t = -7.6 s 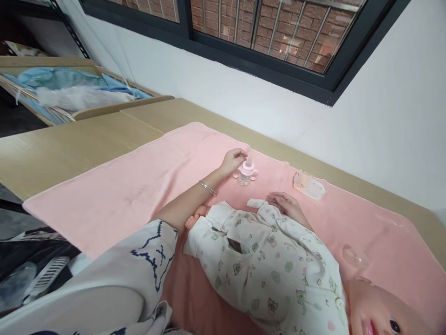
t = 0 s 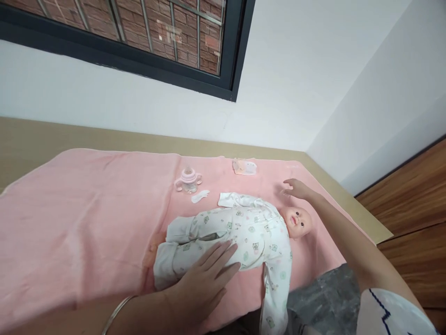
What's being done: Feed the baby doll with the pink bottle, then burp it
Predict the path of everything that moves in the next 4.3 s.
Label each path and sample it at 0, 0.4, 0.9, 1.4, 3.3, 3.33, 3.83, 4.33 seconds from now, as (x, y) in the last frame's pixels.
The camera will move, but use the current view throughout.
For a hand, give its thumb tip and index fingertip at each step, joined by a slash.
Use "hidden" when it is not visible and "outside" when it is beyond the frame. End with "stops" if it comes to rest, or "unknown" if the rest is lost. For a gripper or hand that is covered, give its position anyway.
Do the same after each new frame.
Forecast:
pink baby bottle with handles: (189, 181) (189, 181) (186, 182) (228, 168) (272, 185) stops
left hand: (227, 286)/(239, 266) (225, 296)/(236, 275) (224, 299)/(229, 281) (223, 298)/(231, 279) (248, 283)/(263, 270) (248, 283)/(263, 270) (258, 247)/(265, 231) (260, 250)/(264, 233)
right hand: (286, 191)/(283, 183) (252, 176)/(248, 173) (187, 180)/(186, 177) (234, 167)/(230, 165) (303, 194)/(302, 193) (302, 197)/(301, 196) (294, 200)/(294, 193) (292, 199)/(292, 192)

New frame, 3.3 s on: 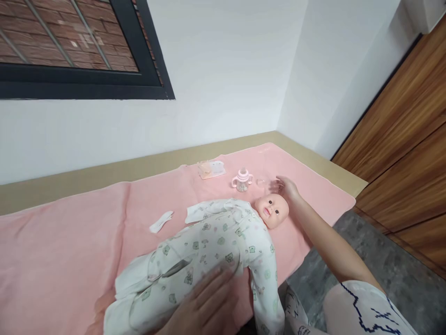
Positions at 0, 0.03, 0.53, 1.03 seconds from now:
left hand: (227, 308)/(241, 286) (227, 308)/(241, 286) (233, 259)/(237, 239) (236, 262)/(238, 240)
right hand: (277, 178)/(276, 177) (278, 181)/(277, 181) (270, 186)/(270, 179) (268, 187)/(267, 179)

